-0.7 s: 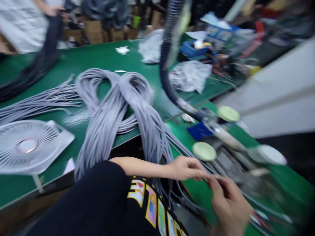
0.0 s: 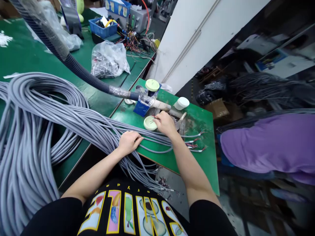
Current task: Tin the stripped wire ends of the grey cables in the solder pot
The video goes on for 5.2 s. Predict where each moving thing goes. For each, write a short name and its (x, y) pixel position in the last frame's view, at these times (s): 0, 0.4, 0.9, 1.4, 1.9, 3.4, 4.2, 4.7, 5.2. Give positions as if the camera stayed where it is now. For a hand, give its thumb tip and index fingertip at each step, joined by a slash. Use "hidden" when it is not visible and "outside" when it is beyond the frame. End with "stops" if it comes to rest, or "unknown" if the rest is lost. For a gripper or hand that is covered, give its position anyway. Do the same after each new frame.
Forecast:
grey cable with stripped wire ends: (160, 152) (158, 150) (163, 151) (163, 150) (163, 150) (160, 138) (165, 147) (196, 188) (175, 184)
left hand: (143, 138)/(140, 139) (143, 138)/(140, 140) (143, 138)/(141, 140) (144, 138)/(141, 139) (143, 138)/(141, 139) (153, 136)/(160, 137) (166, 153)/(165, 152) unknown
right hand: (153, 119)/(154, 121) (150, 119)/(150, 121) (174, 119)/(175, 121) (173, 120)/(173, 122) (172, 120)/(172, 122) (158, 147)/(166, 130) (171, 142)/(168, 145) (195, 178)/(196, 188) unknown

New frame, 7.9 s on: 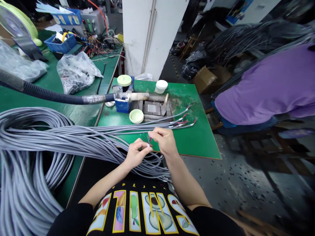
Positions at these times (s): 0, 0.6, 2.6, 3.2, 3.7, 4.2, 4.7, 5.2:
grey cable with stripped wire ends: (154, 153) (151, 155) (164, 140) (154, 129) (153, 128) (159, 119) (164, 113) (165, 145)
left hand: (152, 147)/(150, 149) (149, 148)/(151, 150) (120, 202)/(137, 188) outside (122, 197)/(142, 188) (146, 149)/(149, 149) (146, 149)/(149, 150) (142, 146)/(147, 149)
right hand: (148, 132)/(153, 141) (149, 139)/(147, 138) (153, 109)/(149, 108) (133, 106)/(132, 108) (133, 105)/(132, 108) unknown

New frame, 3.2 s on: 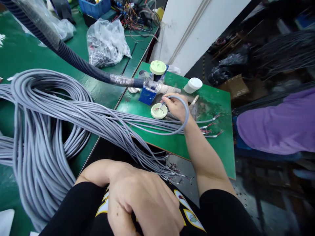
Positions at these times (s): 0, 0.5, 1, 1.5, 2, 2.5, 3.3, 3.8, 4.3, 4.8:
grey cable with stripped wire ends: (180, 129) (180, 128) (186, 120) (191, 114) (199, 152) (170, 153) (182, 179) (183, 179) (182, 179) (174, 130)
left hand: outside (167, 204)/(181, 197) (164, 147)/(167, 148) (164, 147)/(167, 149) (168, 145)/(170, 149) (173, 145)/(169, 154) (182, 149)/(168, 159) (183, 149)/(169, 158) (184, 152)/(172, 160) (168, 134)/(168, 130)

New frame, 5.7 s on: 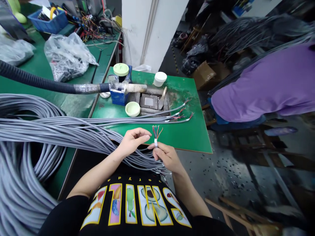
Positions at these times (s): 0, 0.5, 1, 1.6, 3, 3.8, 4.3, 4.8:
grey cable with stripped wire ends: (155, 147) (156, 146) (153, 147) (151, 148) (150, 146) (143, 148) (142, 132) (143, 131)
left hand: (152, 137)/(150, 136) (156, 137)/(152, 139) (153, 137)/(149, 139) (149, 137)/(147, 139) (151, 135)/(148, 135) (128, 124)/(126, 127) (124, 129)/(125, 129) (123, 128)/(124, 130)
right hand: (155, 148)/(148, 149) (155, 149)/(148, 151) (152, 149)/(149, 155) (151, 151)/(145, 155) (147, 149)/(148, 144) (149, 126)/(150, 131) (133, 106)/(134, 109) (132, 106)/(134, 108)

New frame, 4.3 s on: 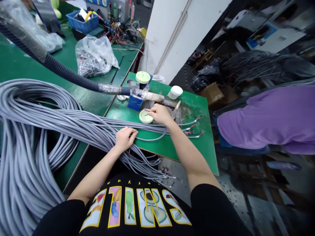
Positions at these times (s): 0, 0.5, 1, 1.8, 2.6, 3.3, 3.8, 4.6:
grey cable with stripped wire ends: (154, 140) (153, 139) (162, 133) (162, 132) (166, 144) (174, 154) (174, 150) (177, 152)
left hand: (137, 133)/(138, 134) (137, 133)/(137, 134) (137, 133)/(137, 134) (137, 133)/(137, 134) (137, 133)/(137, 134) (173, 138)/(170, 135) (169, 132)/(167, 138) (182, 153)/(181, 156)
right hand: (148, 112)/(149, 115) (147, 113)/(148, 115) (166, 110)/(167, 111) (166, 111)/(166, 112) (175, 122)/(173, 125) (177, 135)/(174, 139) (174, 146)/(169, 147) (177, 142)/(175, 142)

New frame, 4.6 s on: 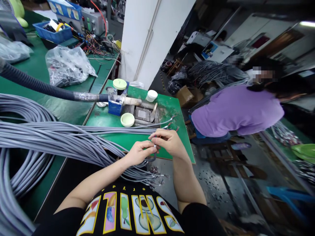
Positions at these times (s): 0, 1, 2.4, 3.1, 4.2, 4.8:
grey cable with stripped wire ends: (154, 148) (144, 156) (133, 148) (139, 150) (142, 132) (137, 129)
left hand: (158, 149)/(159, 152) (144, 147)/(147, 151) (129, 137)/(131, 136) (137, 143)/(136, 141) (119, 134)/(121, 132) (121, 137)/(122, 138)
right hand: (152, 139)/(150, 139) (146, 133)/(148, 136) (137, 144)/(128, 142) (135, 129)/(137, 133) (138, 112)/(135, 111) (129, 110)/(128, 112)

